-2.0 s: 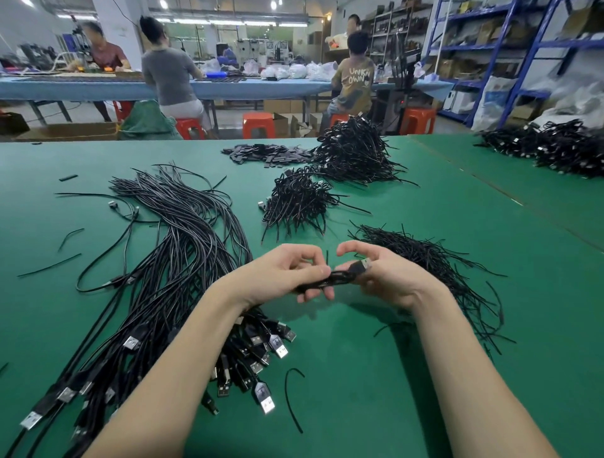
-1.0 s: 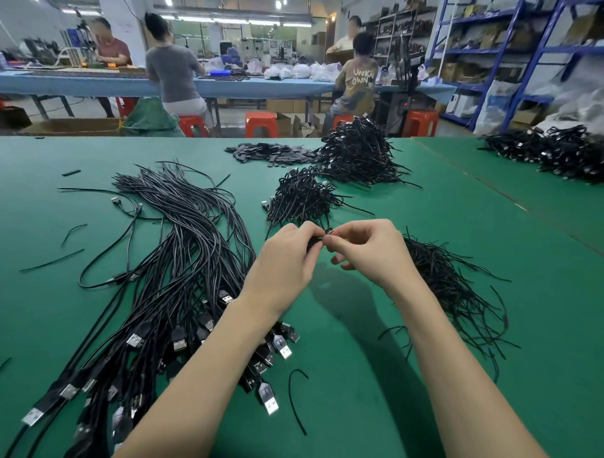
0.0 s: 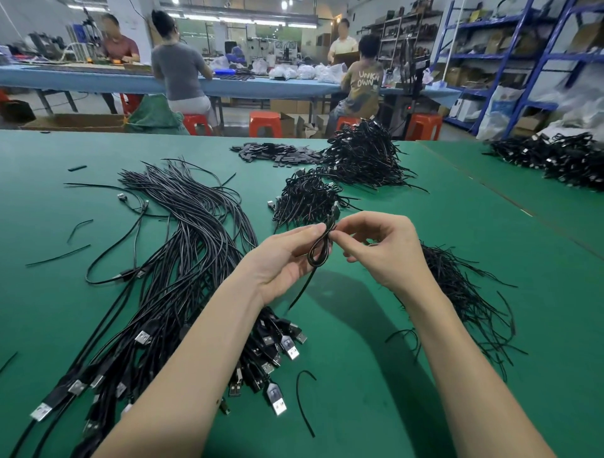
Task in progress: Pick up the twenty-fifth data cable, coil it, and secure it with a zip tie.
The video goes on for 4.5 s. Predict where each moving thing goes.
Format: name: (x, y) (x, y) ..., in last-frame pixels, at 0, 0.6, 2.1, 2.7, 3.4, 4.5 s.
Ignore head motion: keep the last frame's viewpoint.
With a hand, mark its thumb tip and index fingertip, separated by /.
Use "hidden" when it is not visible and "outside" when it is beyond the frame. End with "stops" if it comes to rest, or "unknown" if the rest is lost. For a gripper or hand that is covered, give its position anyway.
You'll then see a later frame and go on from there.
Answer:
black USB data cable: (322, 244) (350, 235) (315, 233) (313, 235) (316, 230) (305, 252)
black twist tie: (328, 232) (349, 244) (321, 229) (322, 231) (323, 227) (316, 243)
left hand: (326, 232)/(332, 232) (341, 245)/(347, 225) (317, 228)/(318, 220) (314, 227)/(316, 222) (321, 228)/(322, 219) (317, 244)/(315, 247)
right hand: (334, 235)/(336, 236) (354, 255)/(348, 250) (325, 228)/(326, 230) (323, 235)/(328, 229) (323, 224)/(325, 230) (319, 247)/(317, 244)

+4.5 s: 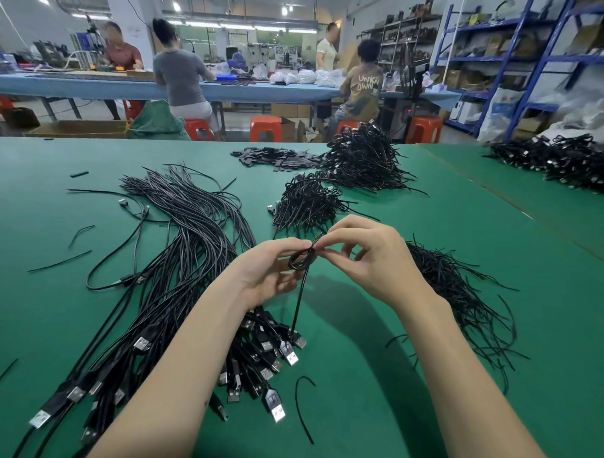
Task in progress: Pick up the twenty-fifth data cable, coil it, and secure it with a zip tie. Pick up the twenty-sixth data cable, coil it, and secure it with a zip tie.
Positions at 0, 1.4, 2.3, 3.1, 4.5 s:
black USB data cable: (304, 257) (309, 244) (289, 202) hidden hidden
left hand: (315, 249)/(314, 251) (314, 237)/(315, 234) (285, 205)/(287, 209) (301, 228)/(300, 234) (316, 200)/(324, 223)
right hand: (318, 252)/(315, 249) (324, 240)/(326, 242) (309, 265)/(307, 274) (306, 267)/(304, 276) (315, 297)/(288, 280)

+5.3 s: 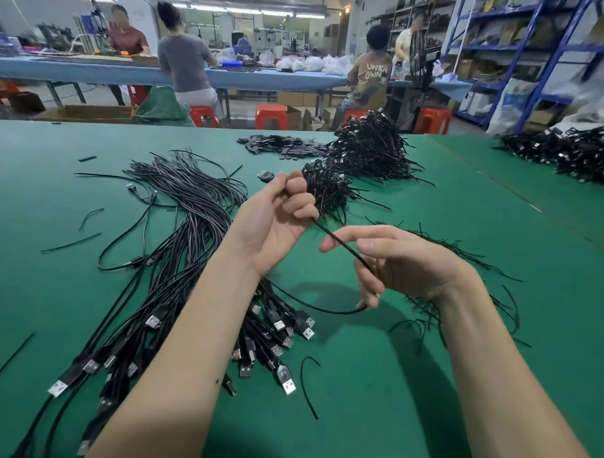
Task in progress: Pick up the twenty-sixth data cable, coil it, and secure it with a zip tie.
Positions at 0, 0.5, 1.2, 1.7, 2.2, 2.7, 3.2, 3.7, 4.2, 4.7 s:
black USB data cable: (344, 246) (316, 251) (340, 240) (311, 229) (332, 217) (297, 211) (314, 243) (324, 219) (331, 236) (329, 225)
left hand: (287, 173)/(299, 176) (319, 199)/(336, 233) (315, 196)/(343, 203) (288, 176)/(329, 174) (313, 195)/(337, 210) (283, 167)/(325, 169) (326, 222)/(342, 244) (324, 200)/(343, 216) (322, 199)/(329, 216) (316, 202)/(327, 225)
right hand: (349, 245)/(325, 253) (350, 227)/(347, 214) (332, 229)/(328, 224) (333, 261)/(332, 277) (332, 210)/(331, 206) (315, 269)/(320, 288) (345, 209)/(341, 204) (328, 236)/(335, 236) (338, 212)/(327, 217) (342, 212)/(337, 206)

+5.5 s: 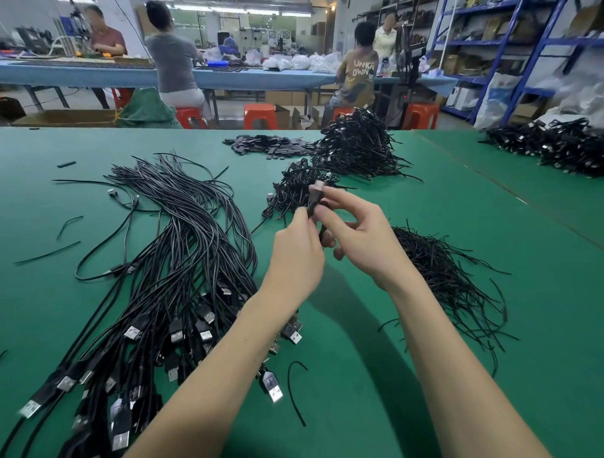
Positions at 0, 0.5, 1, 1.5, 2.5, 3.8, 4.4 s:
black USB data cable: (316, 217) (330, 228) (316, 233) (316, 235) (307, 240) (328, 255) (310, 237)
black twist tie: hidden hidden (372, 269) (380, 215) (315, 237) (326, 243) (317, 230)
left hand: (311, 215)/(319, 227) (321, 226)/(320, 230) (303, 233)/(303, 238) (304, 236)/(303, 241) (302, 227)/(303, 234) (327, 251)/(322, 256) (317, 234)/(317, 233)
right hand: (319, 211)/(310, 194) (341, 209)/(338, 209) (373, 271)/(372, 270) (379, 218)/(380, 216) (322, 236)/(324, 239) (328, 242)/(330, 243) (317, 228)/(322, 232)

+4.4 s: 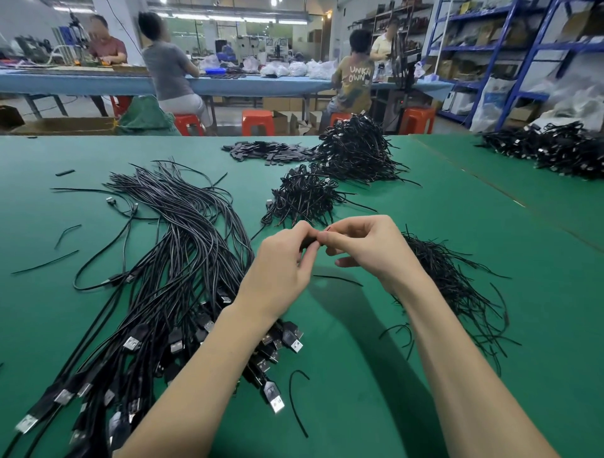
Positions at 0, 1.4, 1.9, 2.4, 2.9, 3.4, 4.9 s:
black USB data cable: (310, 244) (300, 234) (310, 235) (302, 241) (294, 244) (288, 244) (279, 197)
black twist tie: (317, 237) (308, 228) (316, 234) (311, 233) (306, 235) (301, 236) hidden
left hand: (317, 241)/(317, 240) (305, 238)/(300, 214) (302, 237)/(307, 229) (308, 239)/(299, 226) (303, 237)/(298, 226) (296, 236)/(296, 230) (276, 193)/(275, 196)
right hand: (317, 235)/(322, 239) (310, 228)/(310, 233) (321, 232)/(321, 236) (309, 237)/(312, 236) (310, 235)/(312, 237) (302, 244)/(304, 227) (315, 254)/(314, 263)

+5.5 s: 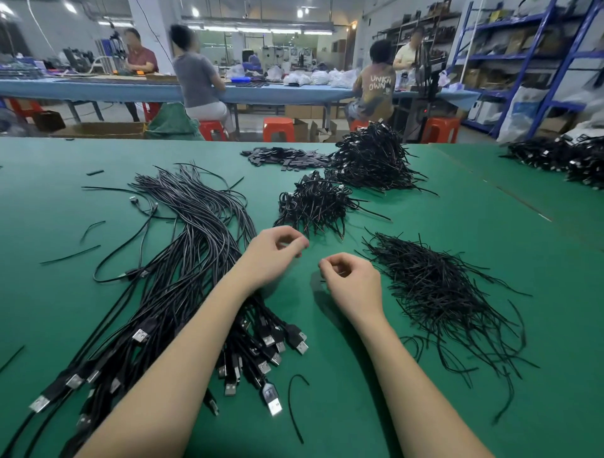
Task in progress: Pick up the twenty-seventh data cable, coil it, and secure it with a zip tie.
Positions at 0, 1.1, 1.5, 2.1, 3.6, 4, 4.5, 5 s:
black USB data cable: hidden (300, 286) (321, 270) (323, 270) (310, 267) (284, 230) (305, 279) (296, 254)
left hand: (307, 240)/(309, 248) (309, 248)/(311, 276) (339, 222)/(338, 254) (274, 198)/(271, 204) (325, 246)/(340, 277) (277, 197)/(314, 199) (320, 255)/(330, 283) (282, 216)/(289, 230)
right hand: (322, 260)/(320, 269) (303, 302)/(305, 294) (378, 196)/(333, 216) (328, 271)/(304, 282) (349, 234)/(346, 229) (311, 299)/(315, 289) (339, 247)/(334, 241) (314, 275)/(315, 272)

